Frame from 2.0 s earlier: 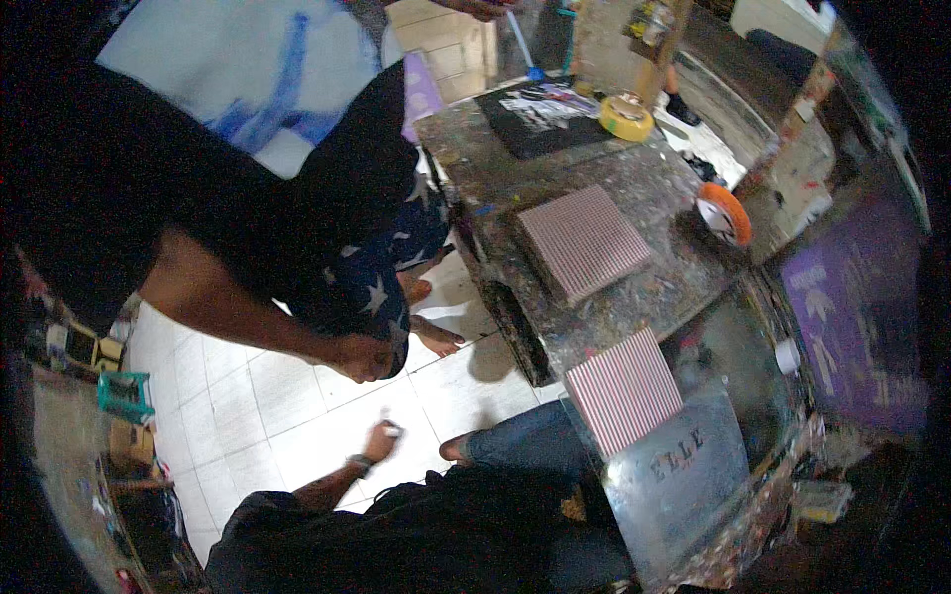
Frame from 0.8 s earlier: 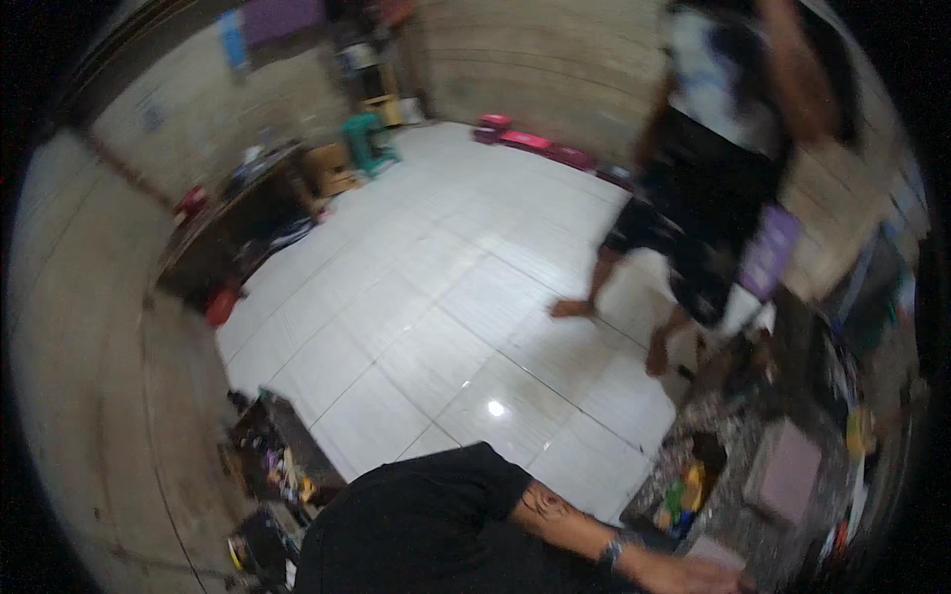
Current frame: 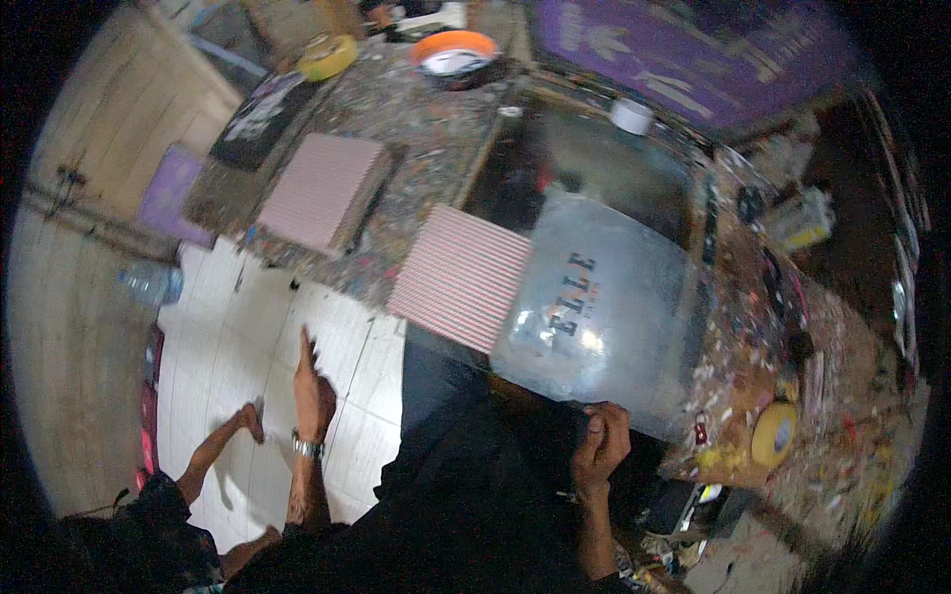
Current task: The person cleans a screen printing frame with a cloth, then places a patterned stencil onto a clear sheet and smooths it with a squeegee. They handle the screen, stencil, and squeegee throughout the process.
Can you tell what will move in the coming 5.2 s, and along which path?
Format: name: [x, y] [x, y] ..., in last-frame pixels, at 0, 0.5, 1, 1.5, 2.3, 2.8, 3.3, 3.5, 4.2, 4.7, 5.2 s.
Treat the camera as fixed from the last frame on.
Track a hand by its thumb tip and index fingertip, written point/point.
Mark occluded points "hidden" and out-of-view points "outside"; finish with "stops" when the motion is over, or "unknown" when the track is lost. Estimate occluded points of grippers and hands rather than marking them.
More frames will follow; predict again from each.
red checkered fabric square: [461, 278] [461, 278] [461, 278] [447, 284] [419, 264] [413, 296] stops
metal ruler: hidden hidden hidden hidden hidden outside outside outside [196, 286] [487, 313] [459, 311]
left hand: [314, 376]/[299, 331] [355, 383]/[341, 345] [423, 294]/[400, 266] [417, 295]/[403, 274] [393, 299]/[389, 279] [251, 239]/[272, 227] [265, 195]/[300, 185] [265, 209]/[280, 195] [192, 313]/[181, 297] [394, 326]/[381, 313] [366, 318]/[351, 298]
right hand: [598, 417]/[591, 411] [529, 397]/[524, 398] [499, 411]/[500, 411] [440, 393]/[460, 405] [474, 400]/[473, 406] [429, 235]/[416, 235] [353, 186]/[354, 215] [358, 193]/[362, 213] [486, 360]/[479, 354] [500, 380]/[508, 374] [487, 322]/[506, 317]

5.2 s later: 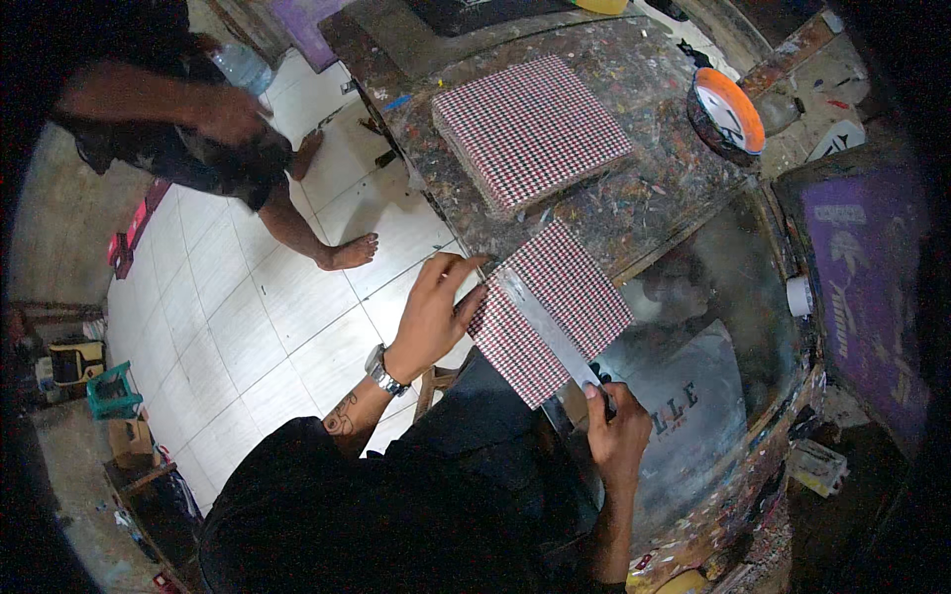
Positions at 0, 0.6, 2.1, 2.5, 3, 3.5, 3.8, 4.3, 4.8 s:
red checkered fabric square: [545, 312] [545, 312] [545, 312] [545, 312] [545, 312] [556, 317] [564, 319] stops
metal ruler: [553, 333] [699, 436] [541, 341] [531, 339] [532, 335] [593, 381] [549, 354] [550, 349] [539, 342]
left hand: [483, 295]/[482, 262] [564, 485]/[561, 487] [472, 302]/[490, 277] [469, 296]/[484, 275] [465, 285]/[472, 263] [485, 352]/[476, 342] [534, 287]/[548, 260] stops
right hand: [592, 388]/[605, 391] [638, 471]/[637, 466] [590, 393]/[612, 380] [591, 398]/[590, 392] [592, 397]/[596, 384] [574, 461]/[568, 455] [548, 425]/[539, 427] [553, 417]/[541, 439] [547, 417]/[541, 438]

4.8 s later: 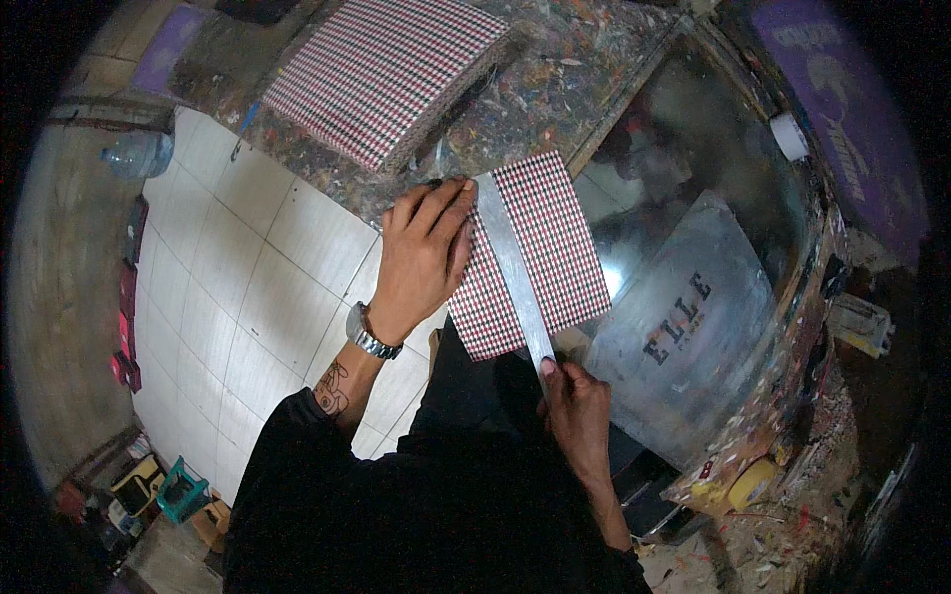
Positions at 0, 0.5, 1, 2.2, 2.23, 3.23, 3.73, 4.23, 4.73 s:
red checkered fabric square: [526, 255] [526, 255] [517, 247] [648, 299] [648, 300] [655, 298] [661, 299] [646, 303] [645, 295]
metal ruler: [516, 276] [514, 274] [588, 287] [755, 394] [758, 398] [732, 336] [748, 368] [741, 375] [742, 373]
clear plastic sheet with ELLE logo: [691, 330] [691, 330] [691, 330] [691, 330] [691, 330] [691, 330] [691, 330] [691, 331] [673, 322]
left hand: [462, 229]/[471, 188] [461, 227]/[469, 188] [475, 249]/[464, 201] [604, 307]/[628, 279] [601, 305]/[628, 275] [601, 307]/[635, 267] [596, 321]/[633, 282] [617, 392]/[632, 351] [585, 310]/[616, 272]
right hand: [545, 365]/[550, 385] [544, 367]/[543, 372] [592, 388]/[579, 403] [697, 442]/[693, 434] [697, 446]/[697, 436] [741, 395]/[734, 397] [740, 424]/[728, 421] [731, 430]/[716, 436] [730, 426]/[718, 433]

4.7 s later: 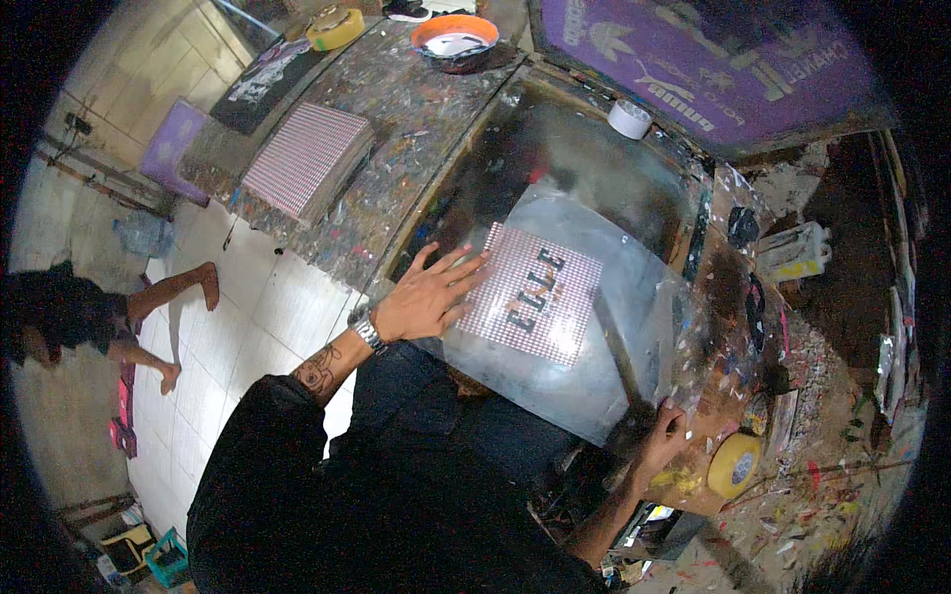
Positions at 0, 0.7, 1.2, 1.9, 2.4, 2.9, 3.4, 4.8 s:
metal ruler: [666, 345] [642, 346] [641, 345] [639, 345] [640, 344] [625, 343] [626, 342] hidden
right hand: [671, 400]/[664, 413] [659, 396]/[660, 405] [656, 396]/[669, 401] [658, 396]/[658, 405] [657, 396]/[657, 409] [647, 397]/[649, 405] [647, 395]/[650, 404] [480, 553]/[481, 523]

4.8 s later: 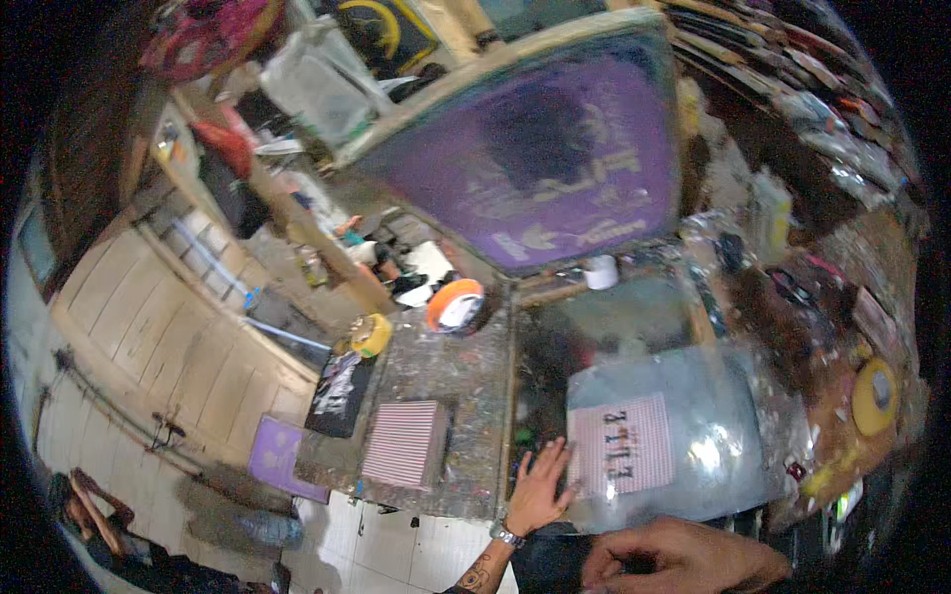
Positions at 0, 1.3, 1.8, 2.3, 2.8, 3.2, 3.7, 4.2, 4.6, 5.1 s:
metal ruler: hidden [757, 400] [781, 384] stops
left hand: [575, 484]/[565, 445] [585, 468]/[591, 438] [583, 492]/[578, 450] stops
right hand: outside [784, 439]/[797, 436] [801, 424]/[815, 422] stops

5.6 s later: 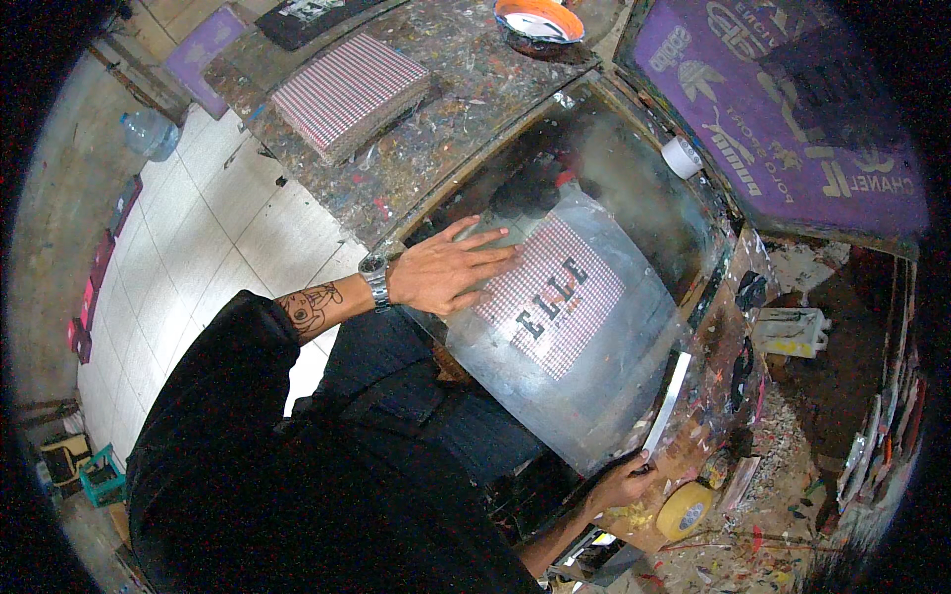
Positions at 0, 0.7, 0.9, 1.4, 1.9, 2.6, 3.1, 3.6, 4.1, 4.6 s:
left hand: [483, 298]/[519, 260] [491, 347]/[504, 307] [488, 387]/[509, 353] [485, 290]/[518, 259] [472, 282]/[506, 245] [483, 282]/[514, 244] [481, 288]/[515, 246] [481, 295]/[516, 258] [485, 291]/[520, 252] [489, 276]/[513, 237]

